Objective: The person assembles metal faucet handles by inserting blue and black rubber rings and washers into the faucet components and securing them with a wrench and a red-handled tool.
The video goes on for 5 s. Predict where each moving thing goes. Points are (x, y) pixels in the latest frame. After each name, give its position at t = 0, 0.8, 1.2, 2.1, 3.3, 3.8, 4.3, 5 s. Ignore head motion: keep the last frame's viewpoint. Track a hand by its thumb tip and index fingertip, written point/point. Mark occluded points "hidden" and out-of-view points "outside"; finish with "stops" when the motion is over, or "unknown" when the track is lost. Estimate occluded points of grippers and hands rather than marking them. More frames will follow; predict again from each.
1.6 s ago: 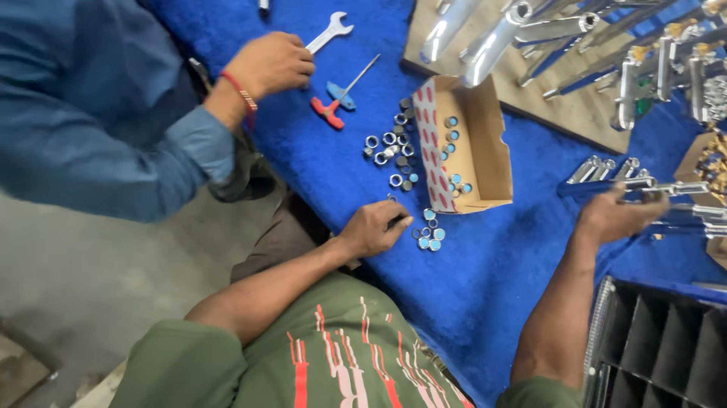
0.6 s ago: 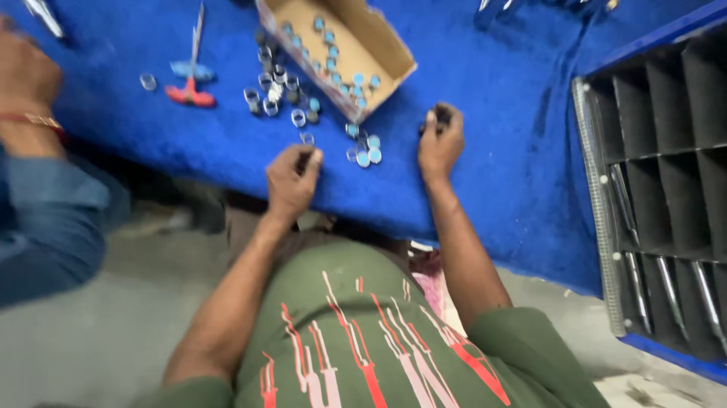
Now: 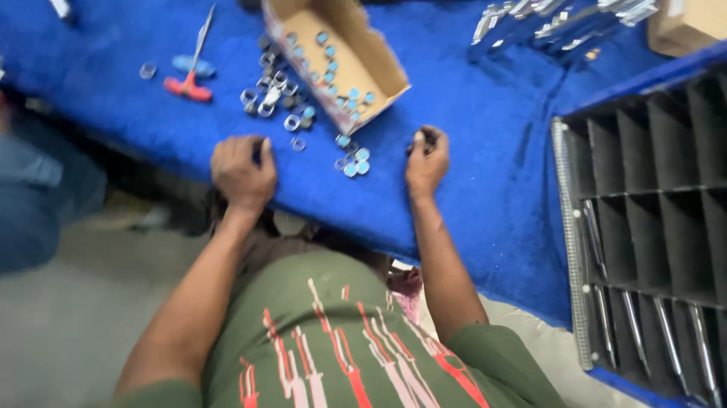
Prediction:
chrome L-shaped faucet spout: (594, 238) (594, 238) (594, 238) (594, 238) (563, 227) (519, 225) (378, 216) (208, 129)
left hand: (267, 142)/(261, 141) (275, 163)/(269, 162) (264, 165)/(252, 166) (273, 173)/(264, 175) (273, 157)/(269, 155) (282, 143)/(275, 141) (366, 235)/(375, 200) (180, 146)/(221, 155)
right hand: (419, 132)/(423, 127) (419, 137)/(425, 132) (418, 143)/(425, 137) (544, 216)/(589, 220) (550, 236)/(563, 241) (510, 239)/(513, 236) (401, 227)/(392, 222) (411, 144)/(410, 142)

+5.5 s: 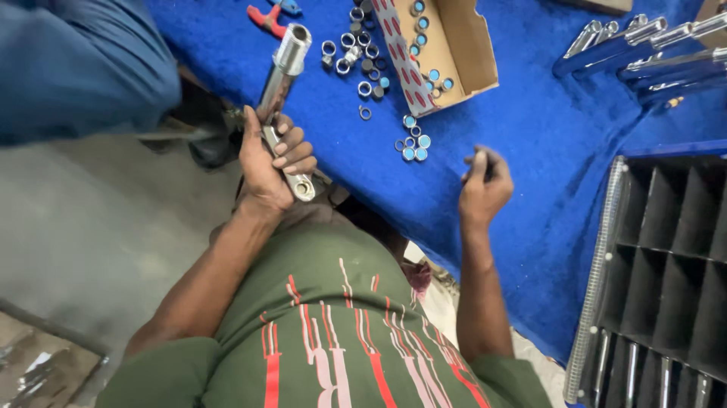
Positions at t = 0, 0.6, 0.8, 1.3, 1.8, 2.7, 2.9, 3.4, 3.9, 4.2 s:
chrome L-shaped faucet spout: (270, 108) (283, 101) (285, 99) (349, 136) (361, 165) (298, 115) (280, 100) (279, 119) (309, 132) (324, 148)
red T-handle hex key: (269, 20) (269, 20) (269, 20) hidden hidden hidden (280, 44) (338, 130) (400, 221) (387, 203)
chrome aerator with blue insert: hidden hidden hidden (409, 206) (406, 204) (438, 173) (444, 167) stops
left hand: (244, 105)/(277, 131) (253, 105)/(285, 126) (253, 103)/(284, 124) (322, 94)/(352, 121) (354, 119)/(368, 138) (270, 109)/(303, 135) (246, 103)/(283, 134) (252, 100)/(284, 131) (275, 93)/(306, 121) (292, 99)/(308, 122)
right hand: (480, 148)/(474, 145) (377, 15)/(382, 10) (390, 14)/(394, 2) (415, 203)/(412, 187) (415, 208)/(409, 190) (427, 146)/(429, 138) (304, 72)/(302, 57) (348, 109)/(354, 114) (388, 213)/(392, 205) (376, 194)/(373, 188)

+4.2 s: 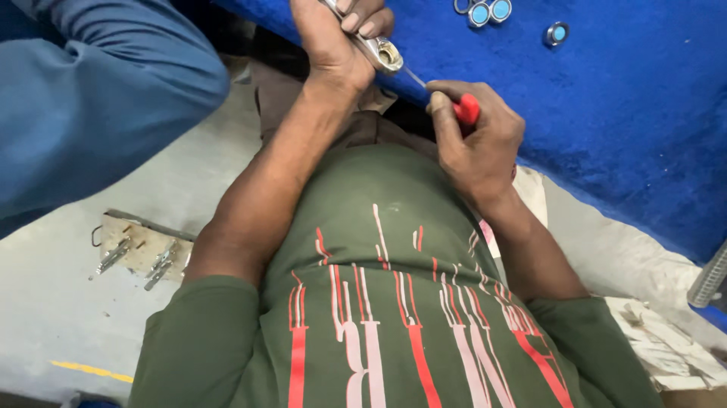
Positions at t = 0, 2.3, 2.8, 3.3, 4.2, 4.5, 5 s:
chrome L-shaped faucet spout: (361, 34) hidden hidden (374, 29) (304, 45) (294, 53) (295, 47)
red T-handle hex key: (461, 108) (458, 97) (450, 93) (520, 113) (463, 94) (454, 96) (455, 95)
right hand: (442, 94)/(437, 85) (439, 78)/(431, 74) (436, 77)/(432, 67) (501, 94)/(500, 78) (436, 78)/(433, 66) (428, 77)/(424, 65) (428, 71)/(426, 61)

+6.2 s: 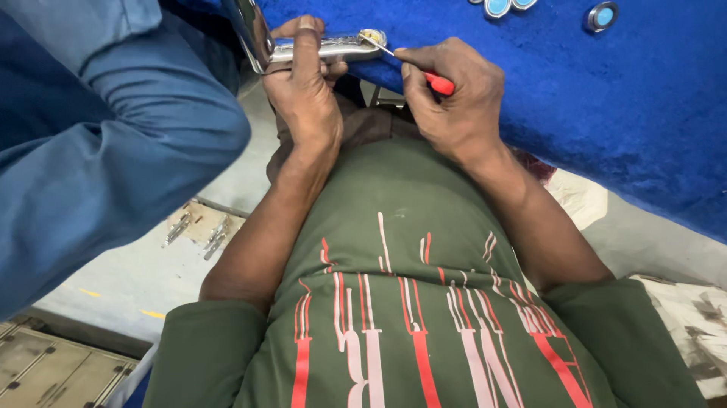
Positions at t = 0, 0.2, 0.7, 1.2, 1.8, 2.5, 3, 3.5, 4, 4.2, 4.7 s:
chrome L-shaped faucet spout: (276, 51) (272, 48) (271, 49) (272, 42) (275, 44) (277, 42) (276, 42) (277, 42) (282, 49) (323, 29) (303, 15)
red T-handle hex key: (436, 82) (430, 80) (433, 80) (426, 84) (441, 83) (423, 81) (409, 99) (436, 84) (464, 95) (549, 95) (599, 105)
left hand: (303, 24)/(304, 16) (301, 22)/(304, 16) (300, 21)/(300, 16) (305, 18)/(306, 12) (306, 16)/(310, 14) (308, 19)/(307, 9) (308, 16)/(309, 11) (308, 20)/(312, 14) (316, 22)/(320, 20) (331, 26)/(306, 25) outside
right hand: (411, 63)/(403, 51) (409, 61)/(402, 50) (415, 59)/(413, 50) (406, 64)/(404, 51) (412, 62)/(406, 52) (407, 62)/(408, 52) (394, 74)/(394, 60) (411, 65)/(406, 57) (444, 67)/(443, 57) (523, 63)/(521, 51) (579, 64)/(585, 49)

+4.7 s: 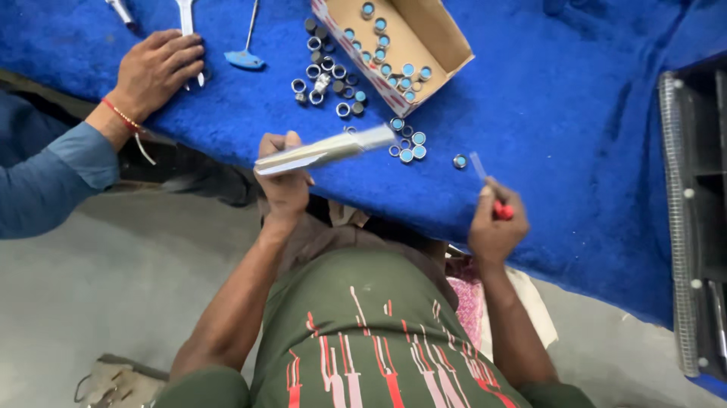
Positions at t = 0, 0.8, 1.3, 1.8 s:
chrome L-shaped faucet spout: (312, 154) (332, 122) (385, 110) (364, 163)
red T-handle hex key: (500, 207) (518, 181) (495, 183) (495, 183)
chrome aerator with blue insert: (459, 162) (445, 169) (387, 240) (334, 222)
left hand: (297, 140)/(297, 141) (299, 126)/(328, 137) (342, 107)/(368, 137) (343, 111)/(365, 131)
right hand: (489, 186)/(492, 177) (469, 166)/(473, 157) (436, 210)/(426, 192) (411, 215)/(414, 193)

